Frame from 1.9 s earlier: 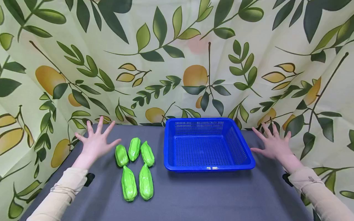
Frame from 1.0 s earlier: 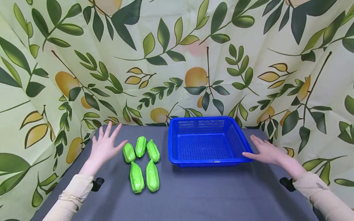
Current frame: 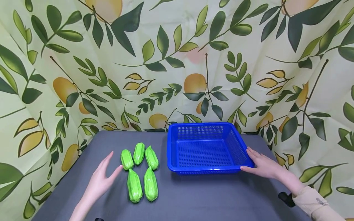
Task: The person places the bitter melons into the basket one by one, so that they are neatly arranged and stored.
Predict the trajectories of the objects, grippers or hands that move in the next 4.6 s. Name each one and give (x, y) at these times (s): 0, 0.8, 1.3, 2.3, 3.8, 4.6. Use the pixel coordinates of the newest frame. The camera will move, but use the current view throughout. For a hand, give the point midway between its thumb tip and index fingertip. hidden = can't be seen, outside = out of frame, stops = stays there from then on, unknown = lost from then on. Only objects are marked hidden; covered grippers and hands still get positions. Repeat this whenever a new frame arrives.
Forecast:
green bitter melon: (134, 186) (134, 186) (134, 186) (134, 185) (131, 173) (134, 159)
left hand: (118, 160) (125, 175) (131, 181) (132, 189) (129, 177) (133, 164)

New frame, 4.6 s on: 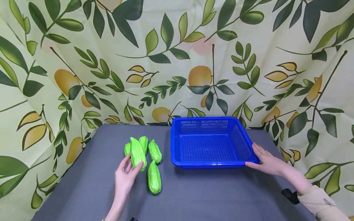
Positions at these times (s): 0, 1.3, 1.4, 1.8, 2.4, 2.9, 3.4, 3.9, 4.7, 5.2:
green bitter melon: (138, 154) (157, 133) (158, 132) (165, 124) (170, 114) (178, 109) (182, 102) (197, 100) (200, 112) (195, 123)
left hand: (137, 158) (156, 137) (157, 136) (164, 127) (170, 118) (178, 111) (183, 103) (197, 103) (201, 114) (197, 127)

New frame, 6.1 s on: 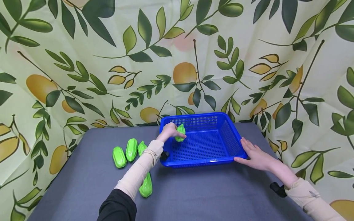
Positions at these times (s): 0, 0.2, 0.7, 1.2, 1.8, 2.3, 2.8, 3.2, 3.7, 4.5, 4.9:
green bitter melon: (180, 133) (180, 136) (177, 139) (176, 142) stops
left hand: (182, 136) (183, 138) (179, 140) (182, 132) (184, 129) (177, 128) (166, 133) (152, 139) (142, 155) (136, 171) (139, 180)

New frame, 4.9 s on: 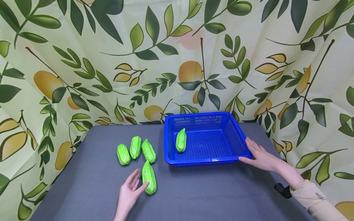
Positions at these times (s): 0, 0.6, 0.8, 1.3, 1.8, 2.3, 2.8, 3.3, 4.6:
green bitter melon: (149, 177) (149, 177) (149, 177) (148, 177) (148, 178) (143, 168) (146, 152) (151, 143) (172, 125)
left hand: (144, 177) (147, 182) (147, 181) (148, 180) (148, 180) (141, 170) (143, 155) (149, 144) (172, 124)

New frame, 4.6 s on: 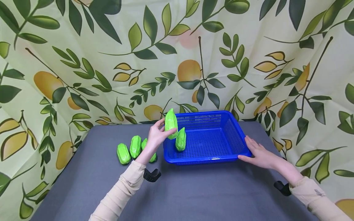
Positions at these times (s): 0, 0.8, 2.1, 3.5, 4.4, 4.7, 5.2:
green bitter melon: (171, 124) (179, 116) (186, 107) (196, 127) (196, 133) (193, 135) (189, 136)
left hand: (171, 123) (181, 115) (188, 106) (200, 128) (199, 133) (196, 137) (193, 138)

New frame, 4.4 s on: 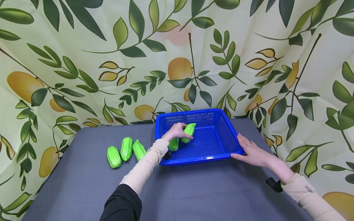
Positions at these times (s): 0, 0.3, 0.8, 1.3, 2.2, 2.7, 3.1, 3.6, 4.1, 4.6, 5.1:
green bitter melon: (188, 133) (185, 135) (182, 136) stops
left hand: (192, 133) (189, 137) (185, 138) (191, 122) (175, 111) (165, 115) (158, 118) (151, 121) (144, 125) (134, 131) (126, 134)

